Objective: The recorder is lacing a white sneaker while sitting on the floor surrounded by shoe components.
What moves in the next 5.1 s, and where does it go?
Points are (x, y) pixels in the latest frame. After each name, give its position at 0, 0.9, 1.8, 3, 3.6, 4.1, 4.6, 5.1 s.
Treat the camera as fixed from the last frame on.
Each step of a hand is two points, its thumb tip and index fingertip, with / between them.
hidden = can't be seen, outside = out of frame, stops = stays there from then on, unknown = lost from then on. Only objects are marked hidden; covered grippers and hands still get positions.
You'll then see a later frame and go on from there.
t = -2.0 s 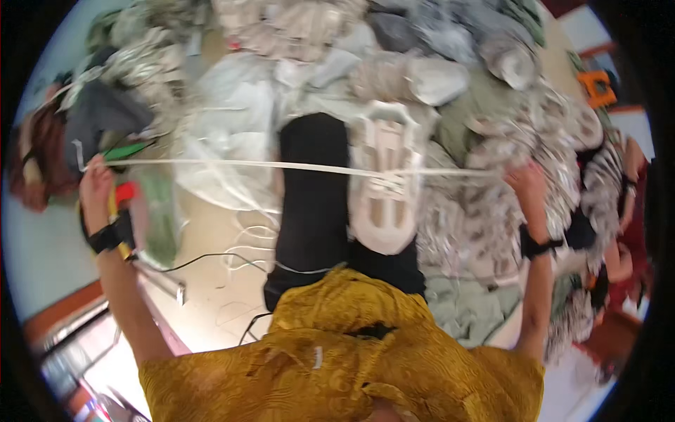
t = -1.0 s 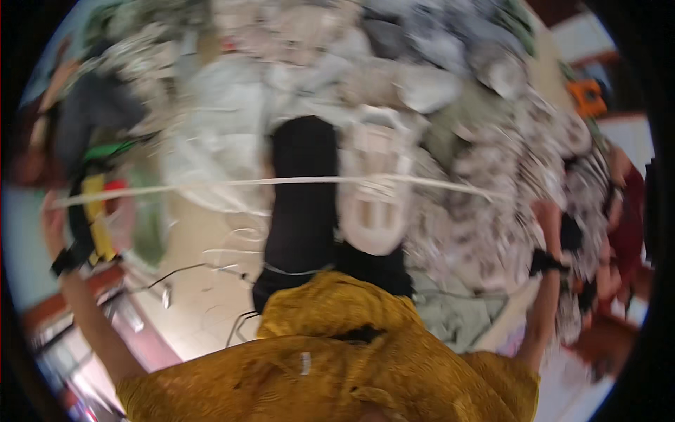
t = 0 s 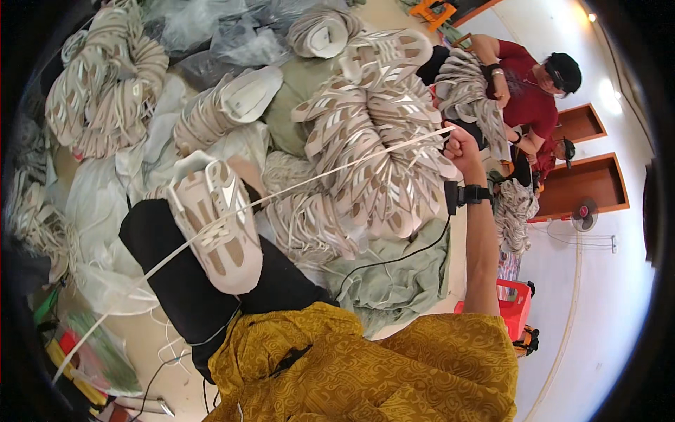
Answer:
white and beige sneaker upper: (216, 224) (220, 220) (215, 223) (220, 235) (218, 233) (216, 233) (223, 235) (225, 235)
flat white shoelace: (214, 228) (214, 228) (214, 224) (213, 236) (217, 239) (213, 239) (221, 237) (225, 238)
left hand: (31, 310)/(27, 298) (45, 160)/(50, 144) (68, 282)/(69, 270) (197, 234)/(196, 231) (191, 233)/(189, 235) (188, 234)/(182, 234) (211, 230)/(204, 225) (214, 215)/(213, 210)
right hand: (451, 129)/(443, 123) (486, 129)/(486, 127) (342, 128)/(336, 126) (218, 228)/(209, 224) (233, 211)/(225, 207) (230, 217)/(227, 219) (238, 217)/(237, 219) (236, 217)/(242, 213)

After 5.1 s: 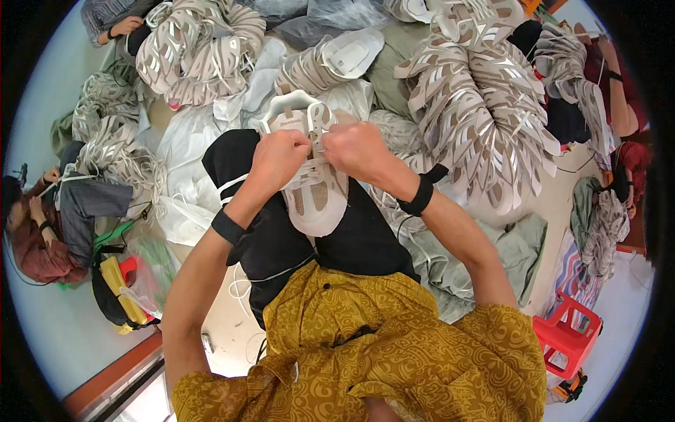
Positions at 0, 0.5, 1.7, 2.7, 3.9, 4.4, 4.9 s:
flat white shoelace: (311, 172) (311, 172) (307, 170) (303, 160) (305, 169) (303, 165) (303, 157)
left hand: (304, 147)/(304, 144) (310, 154)/(317, 154) (290, 157)/(293, 150) (121, 196)/(120, 193) (277, 161)/(280, 153) (219, 160)/(219, 155) (220, 154)/(222, 151)
right hand: (326, 151)/(333, 149) (331, 154)/(332, 150) (306, 142)/(299, 135) (421, 50)/(411, 52) (311, 142)/(297, 138) (309, 130)/(293, 130) (372, 87)/(360, 79)

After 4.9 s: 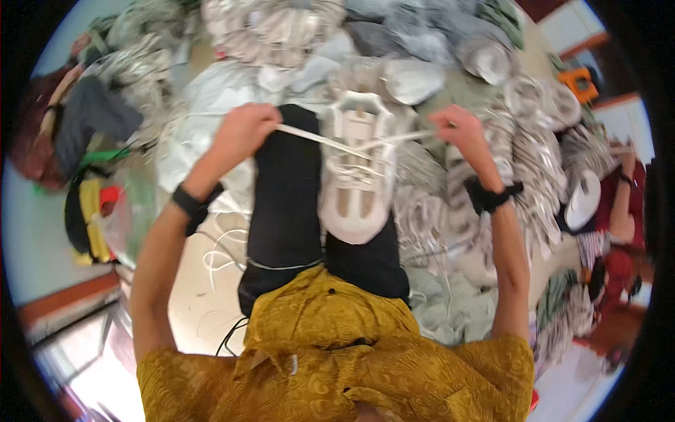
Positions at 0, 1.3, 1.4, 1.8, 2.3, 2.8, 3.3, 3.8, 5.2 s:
left hand: (275, 123)/(277, 121) (336, 150)/(341, 141) (334, 149)/(339, 141) (310, 133)/(310, 130) (317, 134)/(318, 128) (334, 176)/(342, 165) (329, 168)/(329, 160) (336, 160)/(340, 155) (332, 157)/(338, 145)
right hand: (441, 130)/(434, 118) (376, 151)/(368, 143) (376, 151)/(368, 142) (376, 152)/(368, 137) (385, 180)/(372, 166) (386, 174)/(375, 154) (385, 173)/(375, 153) (385, 169)/(375, 151) (393, 145)/(383, 134)

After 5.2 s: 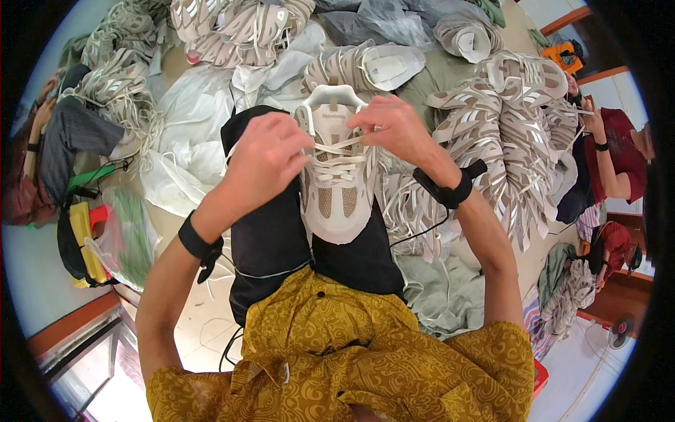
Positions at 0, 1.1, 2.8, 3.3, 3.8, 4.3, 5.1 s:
white and beige sneaker upper: (335, 169) (337, 168) (336, 165) (338, 165) (336, 165) (334, 165) (355, 158)
flat white shoelace: (334, 164) (336, 163) (335, 161) (337, 161) (330, 157) (334, 159) (359, 152)
left hand: (302, 153)/(305, 140) (312, 166)/(313, 159) (299, 147)/(300, 138) (295, 149)/(297, 145) (237, 137)/(243, 127) (210, 134)/(207, 124) (319, 152)/(313, 150)
right hand: (366, 132)/(354, 123) (367, 139)/(352, 121) (376, 158)/(365, 124) (374, 156)/(371, 147) (369, 138)/(368, 147) (382, 134)/(379, 147) (415, 125)/(426, 134)

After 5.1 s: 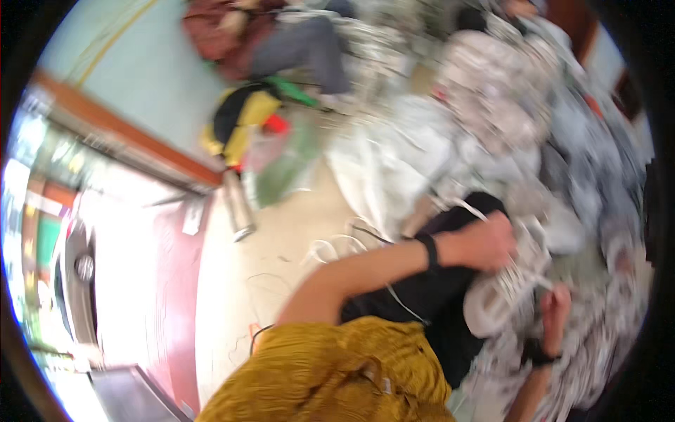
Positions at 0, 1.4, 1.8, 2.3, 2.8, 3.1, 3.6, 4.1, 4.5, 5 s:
white and beige sneaker upper: (508, 281) (491, 274) (486, 274) (492, 284) (487, 275) (497, 271) stops
flat white shoelace: (514, 279) (495, 271) (488, 268) (493, 275) (486, 268) (500, 265) (490, 257) stops
left hand: (500, 260)/(498, 255) (492, 250)/(493, 246) (489, 246)/(494, 246) (487, 242)/(492, 242) stops
right hand: (552, 289)/(551, 300) (512, 241)/(514, 235) (506, 229)/(509, 225) (514, 223)/(529, 198) (496, 224)/(503, 219) (535, 253)/(540, 245) (551, 364)/(553, 362) (552, 359)/(551, 360) stops

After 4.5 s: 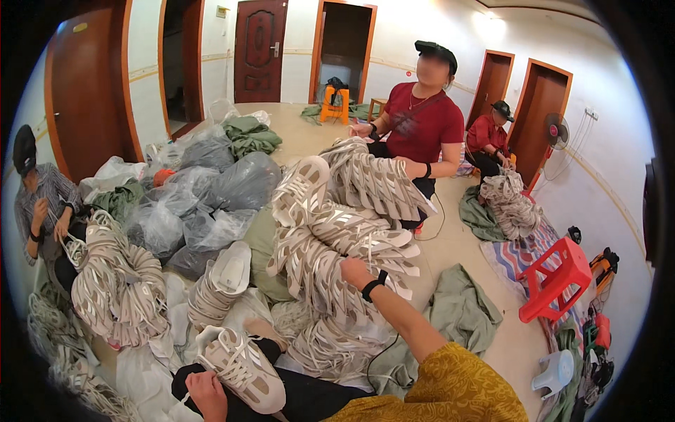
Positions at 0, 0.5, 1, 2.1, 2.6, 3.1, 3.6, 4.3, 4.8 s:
white and beige sneaker upper: (239, 369) (240, 368) (239, 368) (246, 380) (247, 378) (247, 376) (247, 377) (245, 376) (253, 378)
flat white shoelace: (234, 369) (236, 368) (234, 368) (236, 378) (243, 376) (244, 374) (242, 375) (242, 375) (251, 376)
left hand: (215, 379)/(214, 376) (213, 378)/(212, 375) (213, 379)/(212, 377) (213, 380)/(212, 374) (220, 378)/(218, 375) (221, 376)/(218, 372) (221, 376)/(218, 372) (225, 377)/(221, 372) (232, 377)/(228, 375)
right hand: (345, 269)/(347, 269) (345, 268)/(347, 269) (303, 291)/(300, 287) (209, 368)/(202, 359) (214, 365)/(205, 357) (216, 364)/(206, 354) (217, 364)/(206, 355) (219, 364)/(209, 355) (228, 366)/(219, 356)

